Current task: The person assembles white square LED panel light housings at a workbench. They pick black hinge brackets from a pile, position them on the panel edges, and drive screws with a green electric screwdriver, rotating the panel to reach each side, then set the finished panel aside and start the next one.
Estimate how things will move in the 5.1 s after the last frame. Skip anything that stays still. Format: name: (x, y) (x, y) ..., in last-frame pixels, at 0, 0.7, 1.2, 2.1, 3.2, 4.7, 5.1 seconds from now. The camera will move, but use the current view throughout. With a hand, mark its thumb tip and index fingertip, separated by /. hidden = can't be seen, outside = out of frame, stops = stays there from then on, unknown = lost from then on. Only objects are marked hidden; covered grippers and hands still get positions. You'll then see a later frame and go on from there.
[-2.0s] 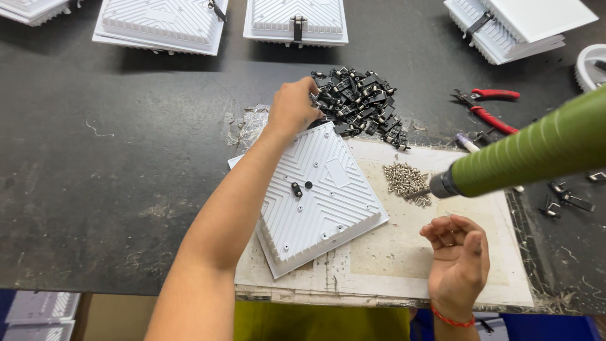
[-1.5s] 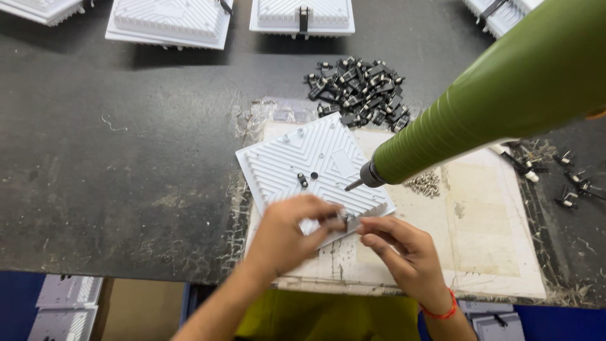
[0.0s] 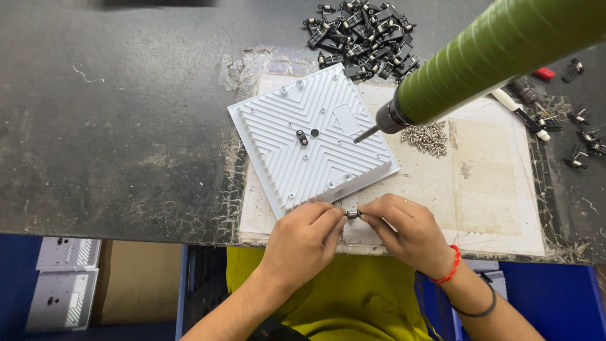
black spring hinge bracket: (352, 214) (357, 210) (355, 233) (344, 197) (331, 194) (345, 193) (347, 192)
left hand: (341, 223)/(341, 213) (345, 208)/(347, 217) (353, 240)/(348, 240) (342, 171)/(344, 165) (331, 191)/(323, 187) (346, 194)/(332, 195) (347, 195)/(332, 194)
right hand: (366, 219)/(364, 207) (373, 217)/(366, 208) (363, 239)/(364, 242) (343, 217)/(368, 218) (356, 199)/(343, 178) (420, 111)/(419, 103) (384, 201)/(382, 190)

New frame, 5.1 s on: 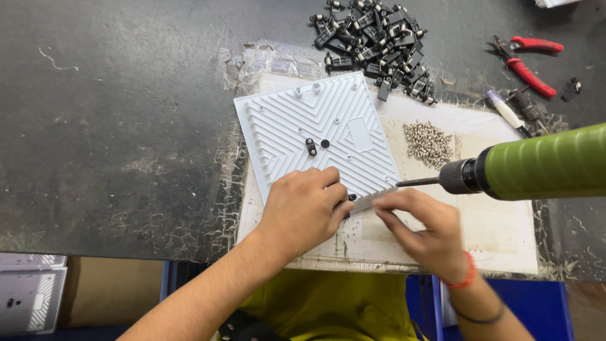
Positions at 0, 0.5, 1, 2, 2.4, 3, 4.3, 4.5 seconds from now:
black spring hinge bracket: (348, 204) (350, 200) (353, 200) (354, 204) (358, 203) (362, 205) (341, 201) (344, 201)
green electric screwdriver: (538, 167) (538, 167) (538, 167) (501, 200) (499, 209) (502, 205) (547, 90) (547, 90)
small silver screw: (373, 207) (354, 194) stops
left hand: (348, 207)/(333, 205) (351, 206)/(336, 201) (352, 202)/(336, 200) (355, 206)/(340, 203) (356, 212)/(342, 210) (360, 216)/(344, 211) (345, 207)/(323, 164) (346, 208)/(325, 166)
right hand: (384, 213)/(384, 202) (363, 198)/(362, 189) (493, 187)/(521, 168) (564, 236)/(548, 204) (581, 259)/(563, 224) (589, 228)/(580, 226) (445, 173)/(448, 164) (435, 182)/(437, 175)

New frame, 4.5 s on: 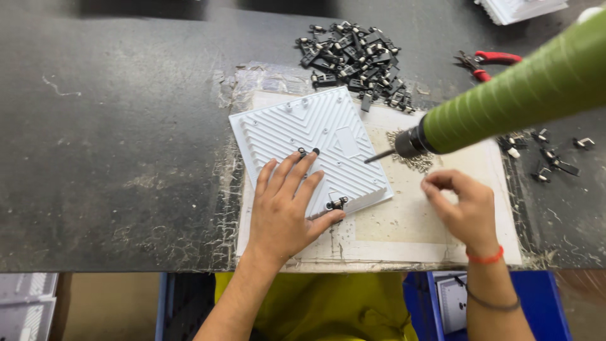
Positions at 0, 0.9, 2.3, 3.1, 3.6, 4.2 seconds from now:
white square LED panel housing: (312, 157) (313, 157) (314, 158) (317, 160) (312, 176) (289, 175)
black spring hinge bracket: (337, 207) (333, 208) (343, 205) (347, 210) (326, 227) (238, 140)
green electric screwdriver: (502, 100) (502, 100) (478, 181) (485, 196) (515, 158) (516, 147)
small silver screw: (423, 179) (329, 202) (332, 206) (332, 206) hidden hidden
left hand: (339, 213)/(318, 175) (338, 216)/(324, 175) (348, 217)/(303, 155) (352, 223)/(310, 162) (347, 232)/(328, 213) (257, 140)/(250, 126)
right hand: (422, 185)/(423, 178) (341, 216)/(337, 205) (457, 159)/(486, 136) (444, 182)/(477, 144) (545, 174)/(543, 138) (510, 153)/(528, 136)

